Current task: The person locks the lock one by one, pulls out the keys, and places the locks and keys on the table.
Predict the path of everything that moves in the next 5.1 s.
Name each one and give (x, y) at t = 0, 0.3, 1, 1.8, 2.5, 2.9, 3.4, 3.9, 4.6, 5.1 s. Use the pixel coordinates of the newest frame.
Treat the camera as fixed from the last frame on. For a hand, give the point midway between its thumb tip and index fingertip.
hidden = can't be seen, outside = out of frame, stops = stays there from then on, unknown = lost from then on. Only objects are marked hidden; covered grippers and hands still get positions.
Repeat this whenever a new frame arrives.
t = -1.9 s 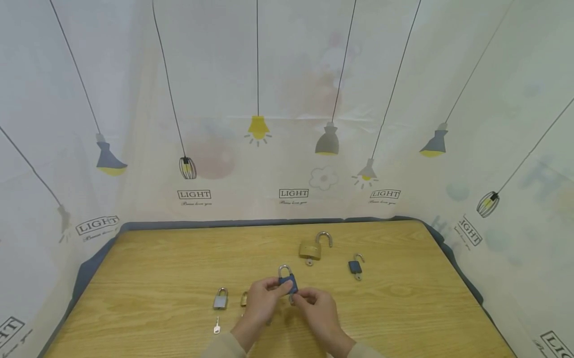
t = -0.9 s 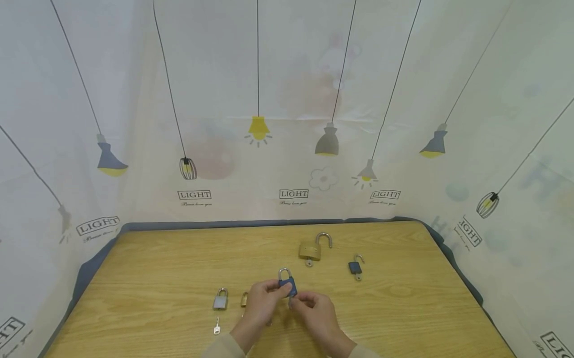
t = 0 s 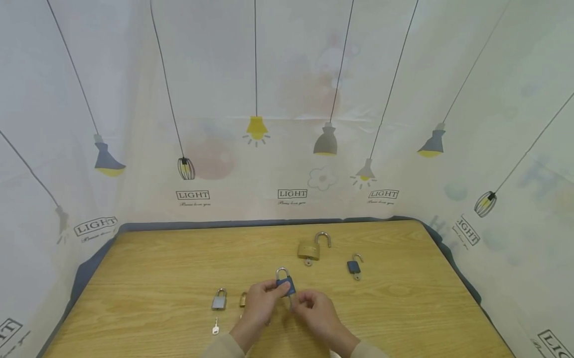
silver key of blue padlock: (291, 301) (290, 304) (293, 307) (303, 302) (303, 303) (302, 303) (302, 305) (296, 312) (288, 314) (289, 315)
left hand: (290, 278) (288, 275) (284, 277) (291, 287) (289, 289) (286, 291) (284, 291) (277, 285) (248, 283) (246, 283)
right hand: (292, 298) (292, 301) (294, 302) (304, 295) (304, 298) (303, 299) (302, 302) (297, 307) (289, 311) (290, 310)

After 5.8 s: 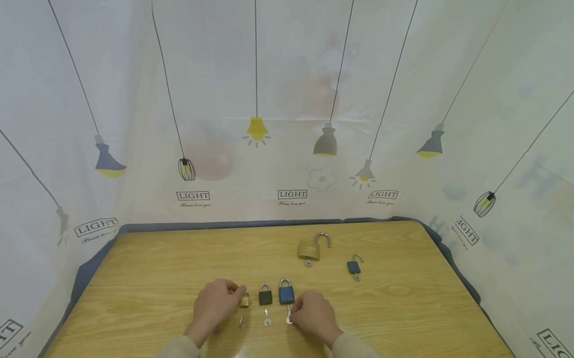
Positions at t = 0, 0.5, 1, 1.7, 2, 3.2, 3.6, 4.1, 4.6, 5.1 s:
large brass padlock: (309, 250) (309, 250) (309, 250) (309, 250) (309, 250) (313, 252) (311, 257) (310, 260) (305, 260) (294, 266)
silver key of brass padlock: (309, 264) (309, 264) (309, 264) (309, 264) (309, 264) hidden hidden (308, 275) (304, 273) (295, 284)
left hand: (247, 284) (248, 284) (250, 281) (275, 267) (289, 262) (311, 251) (309, 259) (305, 259) (301, 258) (293, 266)
right hand: (294, 310) (293, 311) (306, 300) (333, 283) (338, 279) (343, 281) (341, 280) (336, 281) (333, 280) (328, 271)

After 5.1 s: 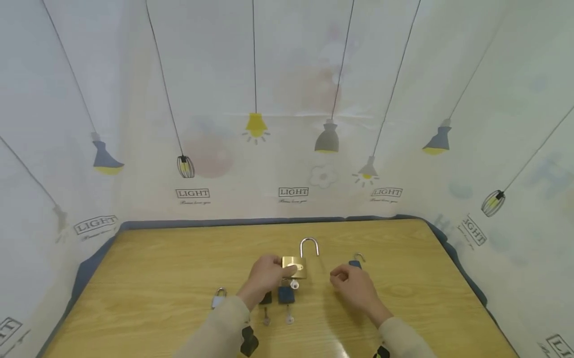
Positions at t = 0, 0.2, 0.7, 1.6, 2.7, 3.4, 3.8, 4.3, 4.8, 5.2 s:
large brass padlock: (294, 266) (293, 275) (293, 283) (293, 289) stops
silver key of brass padlock: (294, 284) (294, 294) (295, 303) (293, 309) (294, 312) stops
left hand: (293, 265) (293, 270) (293, 277) (292, 283) (296, 288) (297, 288) (300, 285) stops
right hand: (329, 271) (325, 264) (318, 250) (300, 254) (291, 255) (294, 256) (295, 255) (295, 259) stops

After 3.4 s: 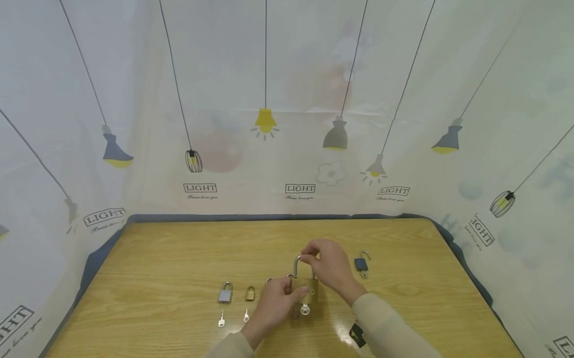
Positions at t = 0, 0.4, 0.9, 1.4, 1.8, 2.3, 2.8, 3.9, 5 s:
large brass padlock: (304, 288) (305, 287) (304, 287) (302, 285) (303, 287) (304, 287) (303, 284) (304, 275) (305, 276)
silver key of brass padlock: (305, 309) (307, 307) (305, 308) (303, 304) (305, 308) (306, 306) (304, 303) (308, 295) (305, 295)
left hand: (304, 285) (307, 281) (307, 283) (306, 278) (306, 280) (308, 277) (304, 271) (302, 263) (302, 264)
right hand: (301, 253) (302, 252) (302, 256) (301, 255) (302, 257) (302, 256) (320, 262) (306, 286) (305, 287)

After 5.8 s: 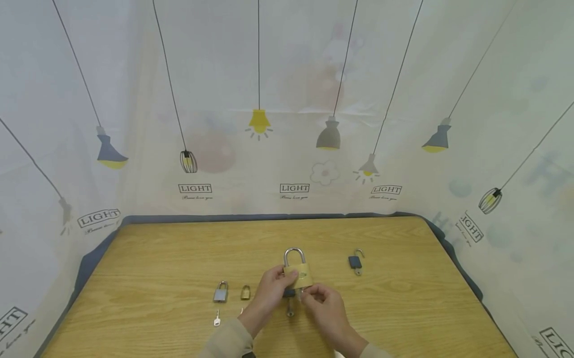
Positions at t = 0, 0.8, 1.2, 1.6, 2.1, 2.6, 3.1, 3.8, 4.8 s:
large brass padlock: (298, 275) (298, 275) (300, 275) (301, 275) (297, 272) (297, 273) (299, 275) (313, 279) (313, 284)
silver key of brass padlock: (302, 293) (304, 294) (306, 296) (308, 297) (306, 301) (307, 302) (307, 306) (321, 303) (322, 304)
left hand: (296, 264) (296, 266) (298, 267) (299, 266) (295, 262) (295, 263) (298, 265) (312, 270) (307, 279)
right hand: (301, 288) (303, 289) (307, 290) (310, 292) (308, 297) (308, 299) (309, 302) (320, 300) (322, 299)

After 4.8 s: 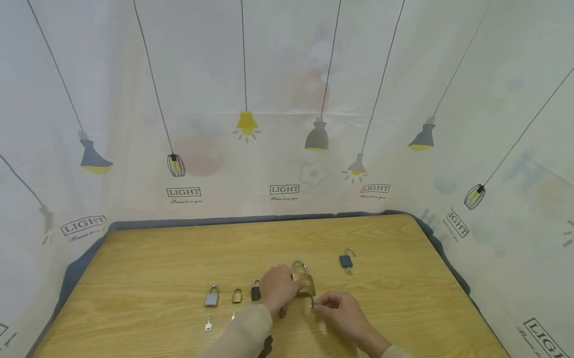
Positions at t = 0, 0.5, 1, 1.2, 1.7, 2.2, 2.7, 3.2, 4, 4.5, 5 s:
silver key of brass padlock: (313, 304) (312, 305) (308, 306) (305, 310) stops
left hand: (298, 280) (296, 282) (290, 276) (280, 272) (265, 276) (263, 276) (260, 276) (261, 278) (278, 274) (289, 275) (287, 276)
right hand: (313, 300) (311, 301) (308, 303) (306, 305) (307, 306) (307, 307) (307, 307) (308, 305) (342, 264) (347, 256) (344, 259)

